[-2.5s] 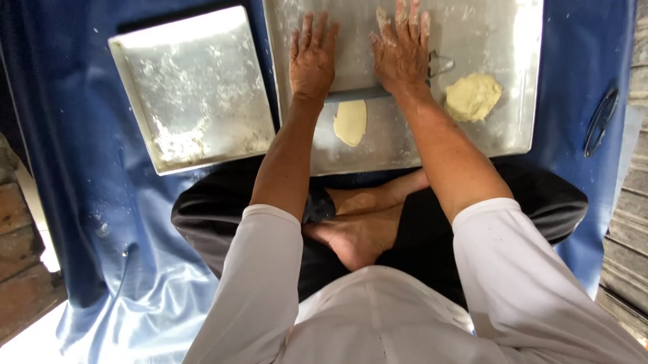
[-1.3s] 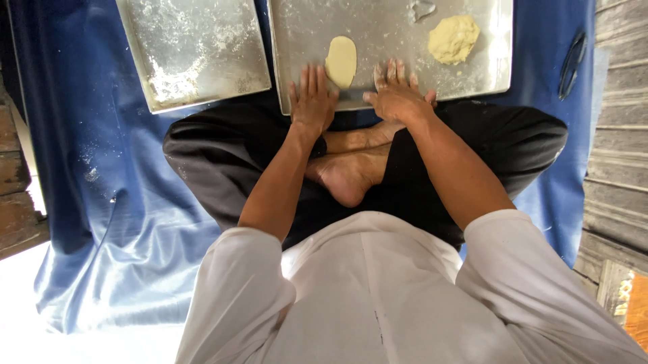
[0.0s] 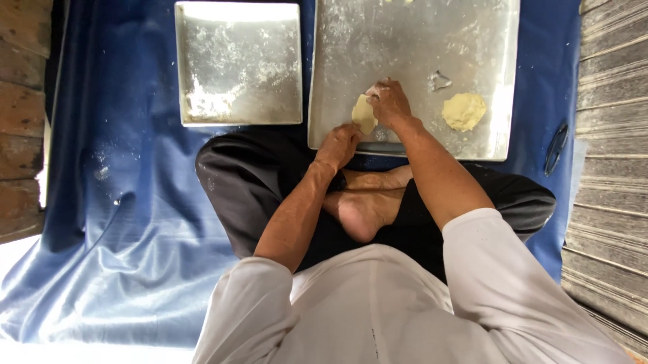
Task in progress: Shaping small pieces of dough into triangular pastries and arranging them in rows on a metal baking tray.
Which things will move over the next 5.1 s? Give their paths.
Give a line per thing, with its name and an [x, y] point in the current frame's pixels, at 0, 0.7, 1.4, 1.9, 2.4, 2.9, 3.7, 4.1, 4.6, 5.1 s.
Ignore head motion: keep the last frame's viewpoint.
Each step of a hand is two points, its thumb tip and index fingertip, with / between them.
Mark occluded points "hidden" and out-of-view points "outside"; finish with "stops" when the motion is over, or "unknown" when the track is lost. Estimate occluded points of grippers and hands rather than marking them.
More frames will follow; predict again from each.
metal cookie cutter: [438, 81] [438, 81] [438, 81] [436, 70] [368, 66] [366, 66] [363, 71] [362, 74] [363, 78] [361, 83]
small portion of dough: [364, 114] [379, 114] [369, 66] stops
left hand: [356, 136]/[359, 132] [366, 118]/[368, 113] [345, 100]/[347, 77] [353, 99]/[355, 88] [349, 90]/[349, 83] [347, 89]/[349, 80] [346, 85]/[350, 73] [342, 82]/[344, 70] [353, 75]/[346, 81] [352, 79]/[344, 82]
right hand: [368, 97]/[368, 96] [385, 104]/[377, 106] [426, 54]/[409, 36] [442, 83]/[439, 85] [365, 83]/[369, 83] [366, 83]/[366, 81] [378, 75]/[371, 67] [374, 77]/[370, 71] [370, 77]/[375, 76] [366, 81]/[375, 79]

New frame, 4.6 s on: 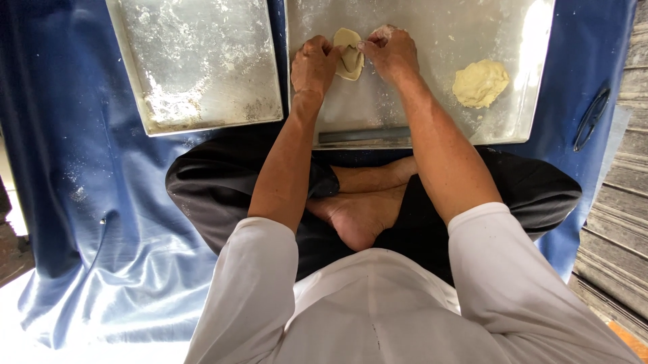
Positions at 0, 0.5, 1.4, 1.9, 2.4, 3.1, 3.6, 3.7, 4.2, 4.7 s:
metal cookie cutter: [350, 58] [350, 61] [349, 61] [349, 62] [348, 61] [355, 60] [345, 57] [349, 58] [349, 56] [392, 59]
small portion of dough: [348, 54] [348, 54] [348, 54] [348, 58] [349, 60] [359, 70] [353, 105] stops
left hand: [339, 49]/[331, 57] [338, 52]/[329, 58] [337, 52]/[328, 56] [339, 54]/[327, 55] [331, 42]/[336, 27] [354, 47]/[356, 53] [352, 127]/[359, 123] [358, 128]/[358, 123] [352, 119]/[356, 113] [352, 130]/[352, 131]
right hand: [362, 49]/[368, 46] [357, 53]/[369, 49] [352, 73]/[365, 39] [356, 55]/[375, 38] [356, 56]/[373, 39] [357, 62]/[370, 37] [368, 66]/[365, 43] [355, 75]/[364, 37] [352, 73]/[352, 43] [385, 56]/[398, 28]

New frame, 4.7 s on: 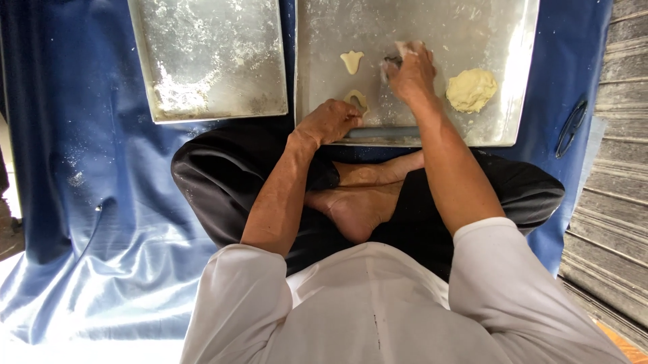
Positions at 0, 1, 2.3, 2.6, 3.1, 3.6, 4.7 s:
small portion of dough: [356, 101] [358, 118] [356, 116] [356, 116] [356, 116] [354, 105] [352, 107]
bell-shaped dough cutout: [351, 62] [352, 66] [354, 63] [362, 75] [369, 99] [416, 53] outside
left hand: [356, 123]/[356, 126] [346, 107]/[353, 101] [343, 92]/[346, 82] [354, 83]/[357, 79] [364, 108]/[363, 101] [355, 95]/[356, 102] [363, 102]/[364, 99]
right hand: [386, 65]/[396, 43] [369, 60]/[354, 52] [365, 59]/[360, 59] [375, 72]/[365, 65] [383, 91]/[379, 80] [417, 54]/[420, 44] outside

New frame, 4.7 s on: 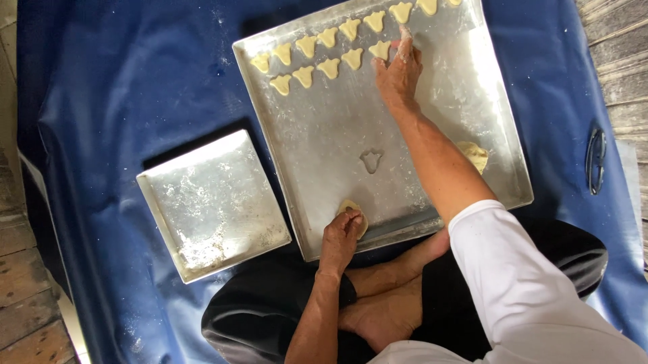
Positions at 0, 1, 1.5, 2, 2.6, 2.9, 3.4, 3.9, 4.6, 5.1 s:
metal cookie cutter: [372, 161] [372, 161] [386, 168] [405, 182] stops
small portion of dough: [353, 217] [355, 215] [359, 209] [352, 200] [351, 211] [352, 210] [352, 211] [354, 203] [327, 222] [326, 228]
left hand: [359, 222]/[360, 217] [353, 216]/[352, 208] [371, 226]/[353, 199] [354, 216]/[349, 200] [354, 219]/[351, 205] [354, 217]/[353, 204] [355, 217]/[353, 206] [359, 211]/[355, 206] [321, 217]/[327, 223] [323, 224]/[327, 229]
right hand: [379, 59]/[399, 27] [388, 72]/[406, 37] [378, 175]/[372, 162] [406, 132]/[408, 119] [408, 45]/[393, 28] [408, 51]/[398, 24] [405, 64]/[394, 37] [384, 177]/[378, 161] [480, 145]/[489, 142] [477, 152]/[481, 144]

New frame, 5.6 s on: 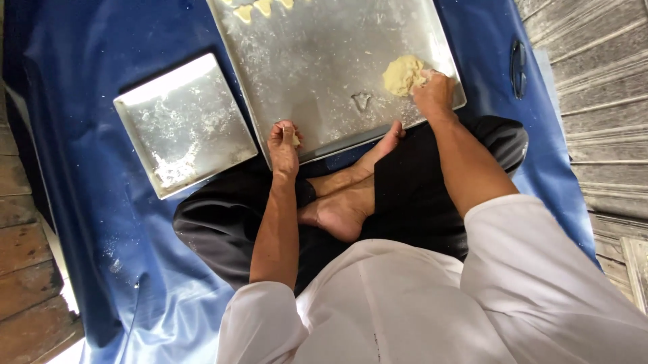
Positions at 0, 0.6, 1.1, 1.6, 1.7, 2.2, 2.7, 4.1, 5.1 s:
metal cookie cutter: [361, 101] [361, 101] [361, 101] [361, 101] [361, 101] [358, 107] [354, 115] [382, 111] [382, 111]
small portion of dough: [296, 139] [296, 137] [294, 135] [300, 130] [307, 130] [307, 135] [301, 124] [321, 128] [317, 131]
small pinch of dough: hidden hidden [421, 84] [391, 102] [351, 117] hidden hidden hidden hidden
left hand: [288, 123]/[292, 127] [288, 121]/[294, 125] [282, 122]/[291, 120] [285, 123]/[294, 114] [289, 123]/[300, 112] [300, 132]/[296, 118] [307, 131]/[294, 110] [314, 128]/[313, 119] [309, 126]/[317, 126]
right hand: [416, 85]/[420, 73] [415, 91]/[421, 77] [425, 91]/[420, 85] [401, 97]/[393, 88] [358, 120]/[352, 107] [333, 119]/[334, 110] [348, 122]/[343, 112] [323, 129]/[324, 120] [321, 120]/[322, 130]

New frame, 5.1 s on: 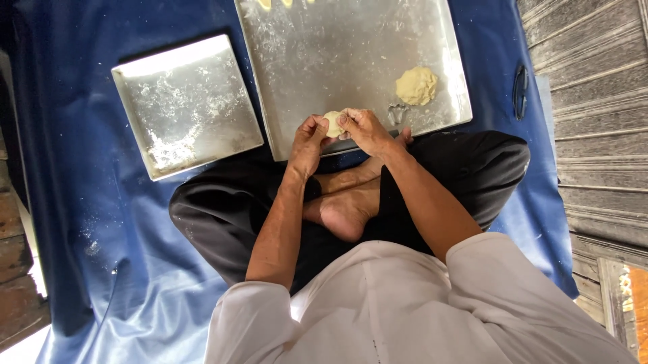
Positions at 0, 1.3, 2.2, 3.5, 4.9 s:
left hand: [325, 119]/[332, 121] [324, 118]/[325, 113] [329, 119]/[329, 113] [315, 119]/[316, 104] [317, 113]/[323, 116]
right hand: [340, 113]/[339, 123] [329, 126]/[333, 102] [336, 112]/[346, 104] [326, 124]/[331, 117] [329, 127]/[336, 118]

